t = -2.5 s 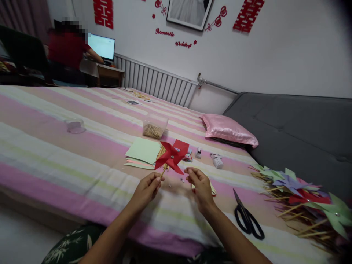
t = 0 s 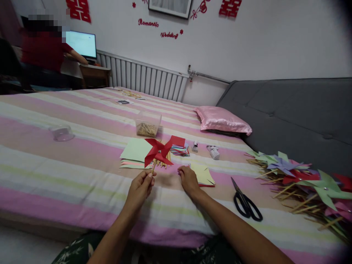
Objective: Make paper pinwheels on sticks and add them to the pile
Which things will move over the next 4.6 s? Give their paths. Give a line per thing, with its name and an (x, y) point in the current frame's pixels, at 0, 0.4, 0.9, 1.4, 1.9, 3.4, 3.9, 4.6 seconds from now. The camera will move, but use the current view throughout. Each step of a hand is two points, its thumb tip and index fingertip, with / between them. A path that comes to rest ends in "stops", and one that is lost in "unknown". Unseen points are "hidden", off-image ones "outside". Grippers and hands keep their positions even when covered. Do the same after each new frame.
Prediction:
red paper pinwheel on a stick: (159, 153) (159, 152) (164, 156) (179, 164) (179, 164) (181, 160) (180, 160) (181, 145)
left hand: (155, 173)/(156, 174) (155, 173)/(156, 175) (159, 176)/(160, 178) (172, 184)/(173, 188) (172, 185)/(173, 188) (168, 190)/(172, 194) (167, 189)/(172, 193) (173, 180)/(170, 175)
right hand: (182, 172)/(177, 171) (183, 175)/(177, 169) (184, 160)/(182, 156) (180, 164)/(180, 161) (180, 164)/(179, 164) (190, 159)/(189, 159) (190, 159)/(189, 161) (172, 167)/(172, 167)

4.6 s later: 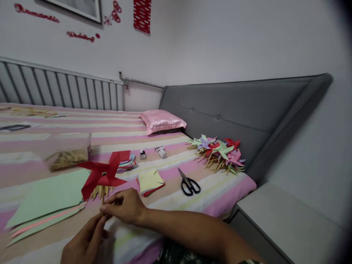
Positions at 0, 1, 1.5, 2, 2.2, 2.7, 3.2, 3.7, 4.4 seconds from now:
red paper pinwheel on a stick: (104, 175) (190, 150) (208, 145) (209, 151) stops
yellow paper square with slits: (150, 180) (150, 180) (150, 180) (150, 180) (150, 180) (150, 180) (145, 186) (146, 184) (141, 186)

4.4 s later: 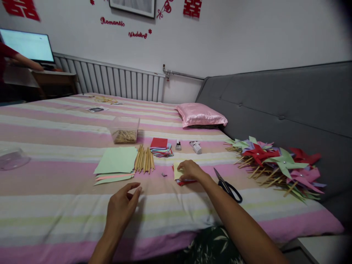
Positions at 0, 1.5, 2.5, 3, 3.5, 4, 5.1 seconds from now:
yellow paper square with slits: (180, 170) (138, 192) (144, 198) (146, 199) (147, 199) (147, 199) (132, 191)
left hand: (141, 188)/(140, 186) (127, 185)/(138, 185) (137, 191)/(146, 193) (141, 192)/(148, 193) (146, 198)/(148, 192) (147, 197)/(147, 188) (129, 189)/(130, 185)
right hand: (182, 180)/(178, 170) (154, 187)/(145, 193) (146, 194)/(151, 200) (147, 193)/(152, 196) (147, 194)/(152, 196) (147, 194)/(146, 180) (144, 207)/(134, 199)

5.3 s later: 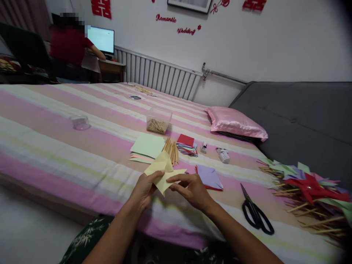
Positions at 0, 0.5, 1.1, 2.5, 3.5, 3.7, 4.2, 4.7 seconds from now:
yellow paper square with slits: (164, 173) (165, 171) (167, 170) (170, 173) (176, 183) (176, 184) (162, 174) (164, 173)
left hand: (166, 172)/(166, 168) (169, 171)/(166, 168) (170, 172)/(168, 169) (173, 172)/(171, 168) (180, 181)/(178, 181) (180, 181)/(178, 181) (164, 169)/(162, 167) (167, 171)/(166, 169)
right hand: (171, 186)/(167, 182) (172, 174)/(173, 180) (175, 173)/(175, 177) (176, 171)/(183, 164) (178, 180)/(179, 165) (177, 180)/(179, 165) (181, 175)/(180, 166) (169, 183)/(167, 182)

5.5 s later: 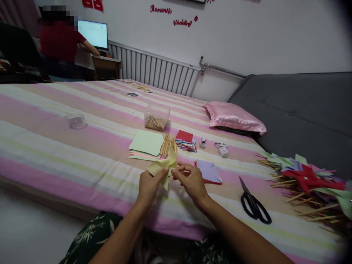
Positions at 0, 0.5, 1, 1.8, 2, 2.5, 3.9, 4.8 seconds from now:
yellow paper square with slits: (166, 169) (167, 169) (167, 169) (175, 184) (175, 185) (174, 184) (164, 169) (167, 167)
left hand: (170, 167)/(168, 166) (172, 169)/(169, 167) (171, 168)/(170, 166) (177, 180)/(173, 184) (178, 184)/(174, 187) (176, 180)/(172, 184) (165, 169)/(163, 172) (170, 170)/(167, 177)
right hand: (173, 170)/(172, 174) (172, 171)/(173, 176) (173, 170)/(180, 163) (177, 181)/(177, 167) (177, 183)/(177, 167) (177, 182)/(178, 164) (165, 179)/(164, 179) (172, 171)/(172, 176)

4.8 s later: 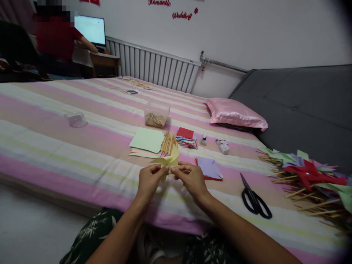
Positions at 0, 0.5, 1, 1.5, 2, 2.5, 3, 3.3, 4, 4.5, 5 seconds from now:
yellow paper square with slits: (168, 164) (160, 161) (162, 162) (162, 162) (162, 162) (162, 162) (162, 162) (162, 162) (165, 164) stops
left hand: (170, 167)/(167, 173) (159, 163)/(157, 168) (159, 164)/(159, 167) (160, 164)/(160, 167) (160, 164)/(160, 167) (160, 164)/(160, 168) (160, 164)/(160, 167) (160, 164)/(161, 167) stops
right hand: (172, 168)/(172, 173) (188, 159)/(187, 160) (188, 168)/(184, 164) (190, 165)/(186, 164) (192, 164)/(186, 166) (193, 167)/(188, 163) (189, 167)/(187, 167) (192, 164)/(188, 164) (193, 163)/(188, 161) (192, 164)/(187, 162) (191, 165)/(188, 167)

